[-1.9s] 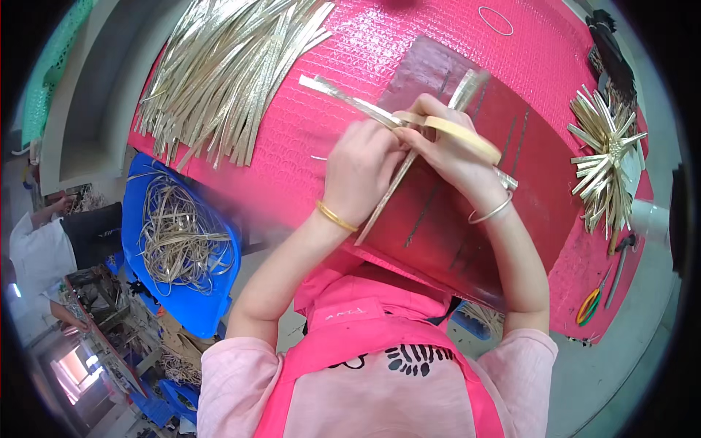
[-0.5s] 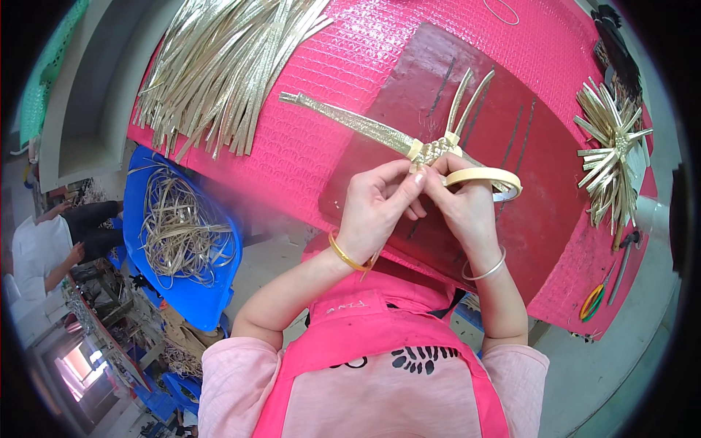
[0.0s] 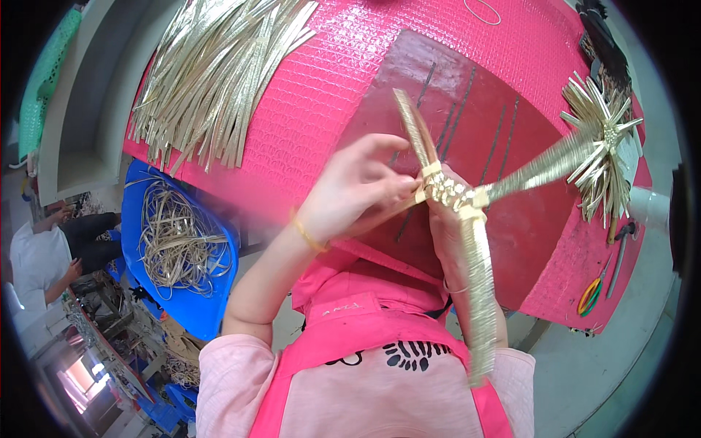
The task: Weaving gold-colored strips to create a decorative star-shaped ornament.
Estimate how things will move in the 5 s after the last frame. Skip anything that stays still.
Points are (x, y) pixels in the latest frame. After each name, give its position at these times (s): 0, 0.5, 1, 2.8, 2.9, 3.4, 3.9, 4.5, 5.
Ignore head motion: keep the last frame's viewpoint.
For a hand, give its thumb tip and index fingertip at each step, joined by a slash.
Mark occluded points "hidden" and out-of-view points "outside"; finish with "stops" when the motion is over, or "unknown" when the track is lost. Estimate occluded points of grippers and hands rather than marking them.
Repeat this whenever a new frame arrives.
roll of yellowish tape: (466, 203) (469, 216) (477, 203) (471, 173) stops
woven gold star ornament: (449, 193) (423, 157) (416, 148) (600, 118) (600, 118) hidden hidden hidden hidden
taped pair of gold strips: hidden hidden hidden (378, 103) (387, 100) (407, 100) (418, 121) (436, 125) (428, 93)
taped pair of gold strips: hidden hidden hidden hidden hidden (366, 94) (394, 121) (422, 127) (406, 89)
left hand: (410, 178)/(406, 153) (412, 184)/(424, 174) (396, 187)/(403, 164) (328, 76)/(328, 76) (280, 35)/(268, 39) (359, 82)/(360, 69) (394, 109)/(383, 103) (393, 124)/(401, 105) (398, 108)/(399, 87)
right hand: (432, 191)/(423, 183) (427, 191)/(429, 184) (410, 182)/(424, 182) (387, 97)/(375, 98) (392, 95)/(385, 103) (420, 99)/(410, 96) (431, 126)/(419, 117) (434, 135)/(436, 116) (435, 101)/(427, 93)

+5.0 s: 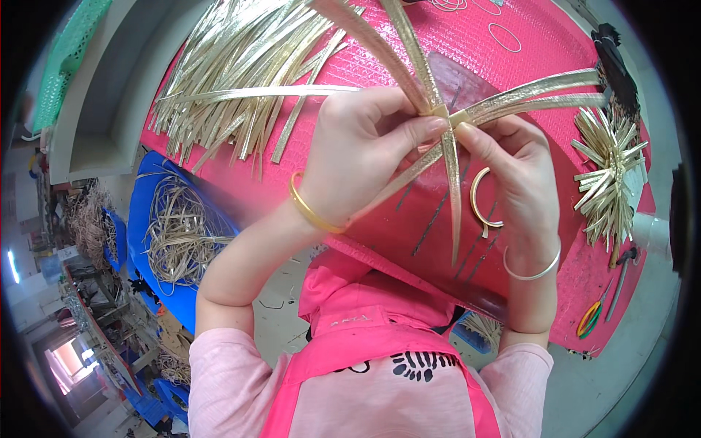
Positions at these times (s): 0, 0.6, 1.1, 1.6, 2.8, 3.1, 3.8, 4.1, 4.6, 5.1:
taped pair of gold strips: (459, 119) (444, 98) (448, 69) (461, 107) (454, 142) (450, 139) (453, 116) (447, 125) (442, 132) (439, 137)
taped pair of gold strips: (439, 114) (425, 97) (427, 60) (440, 101) (437, 136) (431, 132) (436, 111) (431, 121) (427, 126) (425, 135)
left hand: (431, 131)/(432, 111) (421, 107)/(407, 102) (441, 63)/(436, 84) (450, 122)/(440, 124) (406, 134)/(415, 120) (415, 160)/(422, 150) (433, 123)/(426, 122) (426, 142)/(427, 144) (417, 160)/(411, 157) (415, 149)/(412, 146)
right hand: (466, 127)/(457, 119) (435, 121)/(436, 105) (445, 94)/(448, 84) (460, 121)/(453, 110) (454, 166)/(431, 155) (442, 156)/(429, 141) (449, 131)/(445, 120) (447, 138)/(440, 132) (444, 160)/(430, 157) (428, 156)/(426, 145)

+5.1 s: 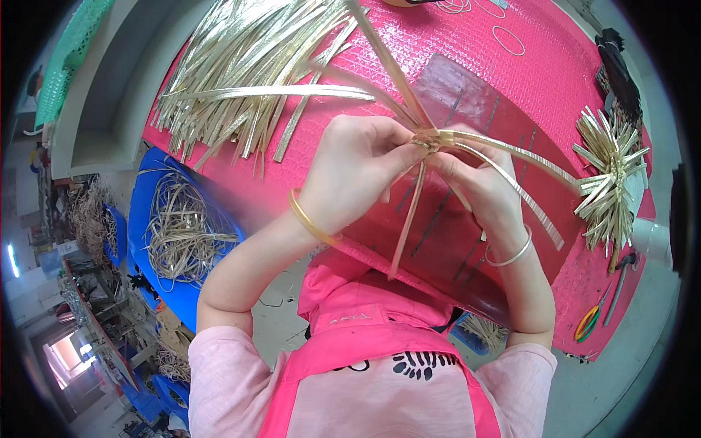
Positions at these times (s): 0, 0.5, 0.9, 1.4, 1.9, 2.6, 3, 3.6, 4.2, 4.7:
taped pair of gold strips: (441, 139) (446, 126) (447, 129) (462, 127) (465, 140) (463, 135) (447, 129) (448, 117) (462, 119) (465, 135)
taped pair of gold strips: (427, 137) (430, 120) (432, 123) (447, 119) (458, 131) (451, 132) (436, 128) (439, 112) (453, 116) (455, 135)
left hand: (417, 150)/(415, 147) (406, 154)/(410, 138) (404, 149)/(406, 128) (442, 130)/(436, 131) (444, 161)/(438, 163) (431, 142)/(425, 137) (413, 147)/(417, 142) (421, 154)/(421, 137) (446, 134)/(438, 130) (448, 167)/(444, 172)
right hand: (430, 158)/(429, 147) (447, 161)/(434, 159) (441, 155)/(448, 141) (456, 145)/(453, 130) (460, 145)/(459, 128) (448, 154)/(442, 143) (444, 152)/(446, 147) (445, 155)/(442, 147) (467, 144)/(458, 134) (457, 142)/(453, 142)

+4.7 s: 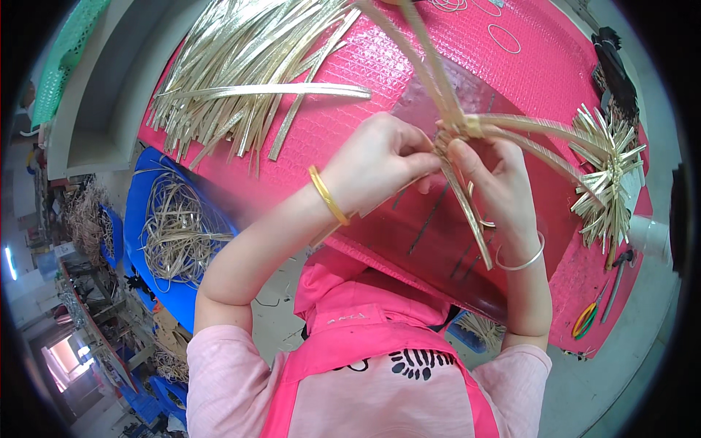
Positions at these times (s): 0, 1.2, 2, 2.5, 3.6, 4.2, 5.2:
roll of yellowish tape: hidden (491, 191) (512, 220) (491, 213) (486, 229) (482, 217) (541, 279)
taped pair of gold strips: (460, 131) (442, 161) (460, 188) (439, 138) (476, 169) (459, 161) (438, 159)
taped pair of gold strips: (450, 131) (437, 159) (454, 186) (433, 136) (472, 167) (449, 163) (433, 159)
left hand: (443, 164)/(439, 169) (430, 193)/(433, 199) (438, 218)/(446, 220) (434, 171)/(444, 174) (430, 192)/(440, 175) (427, 184)/(427, 173) (416, 190)/(402, 187)
right hand: (452, 139)/(448, 139) (477, 197)/(491, 200) (471, 198)/(486, 177) (445, 182)/(447, 187) (449, 202)/(452, 184) (435, 185)/(443, 189) (513, 232)/(499, 213)

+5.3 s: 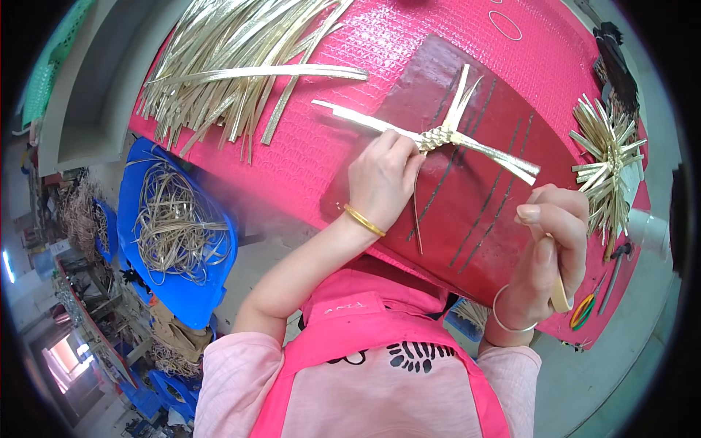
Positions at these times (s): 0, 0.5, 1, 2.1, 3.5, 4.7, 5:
roll of yellowish tape: (556, 279) (506, 176) (491, 218) (491, 211) (498, 182) (506, 198) (517, 189)
taped pair of gold strips: (439, 137) (445, 158) (455, 155) (495, 167) (450, 124) (479, 146) (483, 146)
taped pair of gold strips: (434, 138) (438, 155) (450, 154) (490, 165) (445, 123) (476, 142) (481, 141)
left hand: (426, 162)/(409, 157) (424, 161)/(420, 164) (426, 168)/(436, 168) (447, 167)/(460, 162) (422, 164)/(424, 151) (420, 172)/(428, 164) (415, 159)/(424, 144)
right hand: (536, 233)/(525, 216) (440, 153)/(450, 143) (460, 195)/(446, 183) (467, 187)/(467, 174) (431, 162)/(447, 155) (523, 173)/(517, 181) (489, 210)/(485, 190)

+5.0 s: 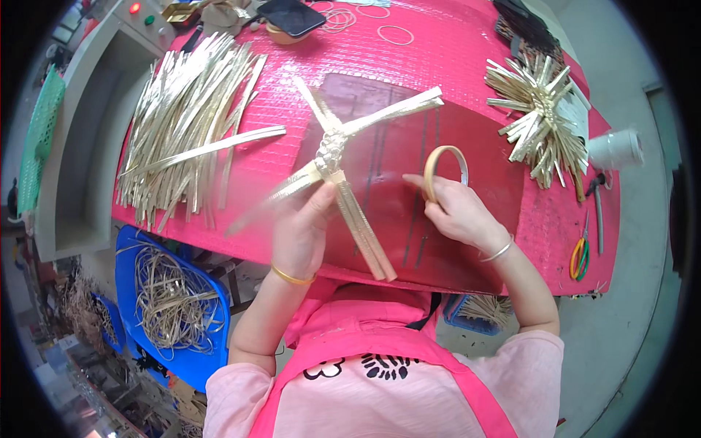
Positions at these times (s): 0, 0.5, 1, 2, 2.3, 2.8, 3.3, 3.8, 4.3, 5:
roll of yellowish tape: (446, 175) (434, 183) (434, 183) (434, 183) (434, 183) (434, 183) (434, 183) (434, 183) hidden hidden
taped pair of gold strips: (333, 148) (556, 98) (518, 96) hidden hidden hidden hidden hidden hidden hidden
taped pair of gold strips: (330, 146) (554, 96) (518, 96) hidden hidden hidden hidden hidden hidden hidden
taped pair of gold strips: (203, 149) (203, 149) (198, 156) (333, 169) (343, 165) (365, 155) (384, 162) (359, 165) (347, 169) (318, 154)
taped pair of gold strips: hidden hidden hidden (243, 113) (268, 143) (333, 173) (373, 169) (352, 164) (356, 180) (331, 165)
left hand: (325, 182)/(330, 168) (441, 221)/(451, 203) (228, 147)/(227, 136) (256, 93)/(247, 95) (253, 99)/(261, 94) (341, 172)/(342, 163) (371, 160)/(375, 161) (355, 160)/(354, 156) (337, 183)/(334, 160) (325, 175)/(313, 158)
right hand: (425, 203)/(417, 188) (561, 115)/(548, 103) (433, 166)/(417, 140) (349, 160)/(344, 163) (364, 154)/(360, 159) (368, 153)/(363, 152) (400, 166)/(388, 161) (371, 177)/(369, 167) (365, 180)/(363, 173) (339, 153)/(333, 164)

